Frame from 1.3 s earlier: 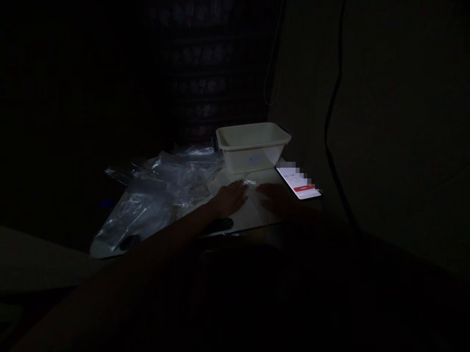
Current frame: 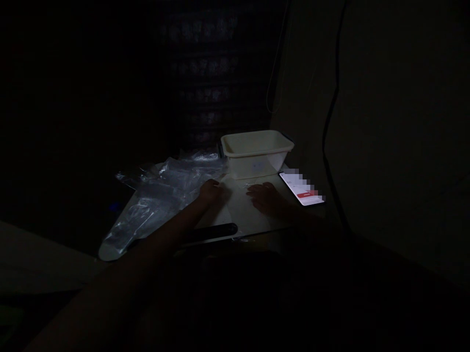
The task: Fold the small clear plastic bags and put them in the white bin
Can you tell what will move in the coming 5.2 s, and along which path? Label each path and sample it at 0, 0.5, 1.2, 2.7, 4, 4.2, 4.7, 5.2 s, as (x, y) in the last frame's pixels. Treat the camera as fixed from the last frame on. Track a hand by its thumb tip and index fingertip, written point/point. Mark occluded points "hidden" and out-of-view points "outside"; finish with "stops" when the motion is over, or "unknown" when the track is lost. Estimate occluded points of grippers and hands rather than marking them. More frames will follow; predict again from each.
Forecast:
small clear plastic bag: (241, 205) (240, 207) (248, 203) (243, 209) (244, 209) (246, 207) (249, 205) (253, 203)
right hand: (253, 201)/(246, 197) (244, 209)/(235, 205) (261, 196)/(253, 196) (247, 206)/(239, 199) (252, 202)/(246, 197) (259, 200)/(252, 195) (280, 214)/(265, 206) (274, 222)/(265, 209)

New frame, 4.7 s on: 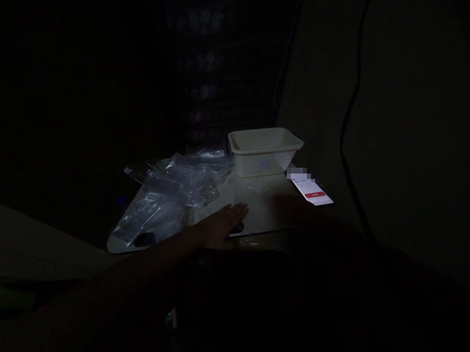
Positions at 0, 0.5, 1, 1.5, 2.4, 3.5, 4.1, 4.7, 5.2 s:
small clear plastic bag: (256, 203) (260, 201) (259, 195) (256, 197) (252, 194) stops
left hand: (235, 244)/(249, 212) (250, 230)/(261, 223) (241, 212)/(246, 211) (238, 209)/(238, 213) (233, 197)/(232, 197) (254, 194)/(251, 184) (255, 197)/(243, 184) (252, 196)/(253, 186) (252, 196)/(244, 184)
right hand: (287, 214)/(271, 205) (280, 221)/(271, 208) (277, 205)/(273, 210) (273, 202)/(272, 209) unknown

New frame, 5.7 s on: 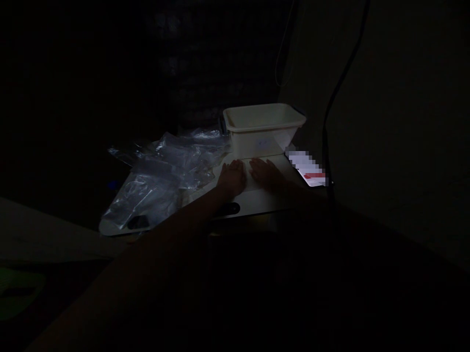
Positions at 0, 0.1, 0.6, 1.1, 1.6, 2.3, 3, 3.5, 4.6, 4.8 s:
small clear plastic bag: (248, 175) (249, 175) (250, 175) (252, 174) (250, 175) (258, 174) (257, 171) (256, 172) (264, 171) (258, 169)
left hand: (245, 175)/(242, 164) (247, 177)/(246, 167) (248, 179)/(241, 168) (247, 175)/(239, 166) (251, 178)/(244, 169) (251, 183)/(248, 179) (264, 191)/(259, 194) (267, 190)/(261, 194) (262, 181)/(261, 185) (251, 158)/(252, 161)
right hand: (252, 172)/(249, 165) (249, 174)/(245, 168) (253, 177)/(253, 166) (258, 173)/(257, 163) (252, 177)/(250, 167) (271, 172)/(263, 168) (266, 167)/(261, 163) (266, 169)/(260, 165) (274, 150)/(265, 155) (287, 142)/(267, 153)

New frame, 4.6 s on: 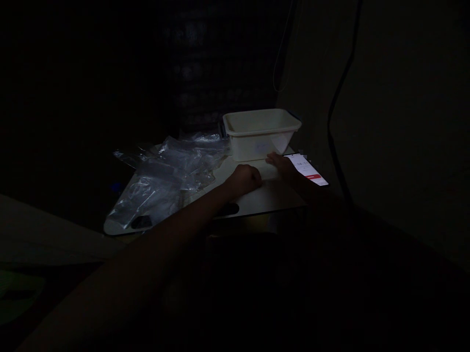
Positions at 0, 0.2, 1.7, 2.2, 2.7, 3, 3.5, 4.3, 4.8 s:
small clear plastic bag: (263, 173) (256, 171) (248, 179) (245, 175) (246, 174) (246, 174) (247, 176) (242, 179) (240, 182)
left hand: (260, 182)/(259, 186) (250, 160)/(251, 163) (232, 170)/(236, 168) (229, 169)/(232, 167) (228, 171)/(227, 166) (227, 172)/(225, 167) (227, 177)/(233, 172) (241, 184)/(238, 172) (241, 187)/(241, 174)
right hand: (272, 153)/(264, 157) (284, 145)/(265, 155) (259, 169)/(259, 169) (261, 167)/(264, 167) (262, 168)/(262, 166) (264, 169)/(259, 164) (267, 172)/(263, 170) (242, 175)/(240, 166) (234, 182)/(234, 173)

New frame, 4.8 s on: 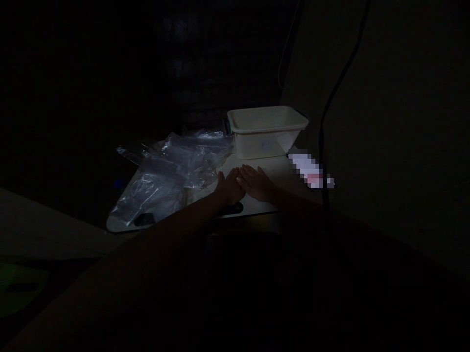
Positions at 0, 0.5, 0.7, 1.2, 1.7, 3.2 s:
small clear plastic bag: (243, 181) (243, 181) (244, 182) (246, 182) (250, 182) (257, 177)
right hand: (238, 180)/(238, 171) (239, 180)/(239, 171) (240, 181)/(240, 172) (246, 180)/(246, 171) (254, 179)/(253, 170) (272, 169)/(266, 170)

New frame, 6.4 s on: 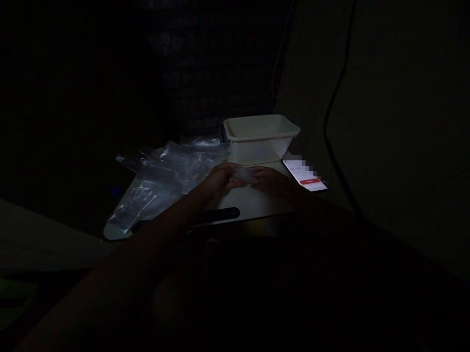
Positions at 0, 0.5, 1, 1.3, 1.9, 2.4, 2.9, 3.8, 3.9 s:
small clear plastic bag: (245, 176) (246, 181) (246, 181) (248, 183) (248, 185) (245, 189) stops
left hand: (235, 174)/(240, 168) (237, 175)/(239, 174) (239, 185)/(238, 173) (239, 181)/(239, 172) (247, 188)/(248, 178) (246, 191)/(246, 180) stops
right hand: (250, 186)/(250, 182) (257, 170)/(252, 169) unknown

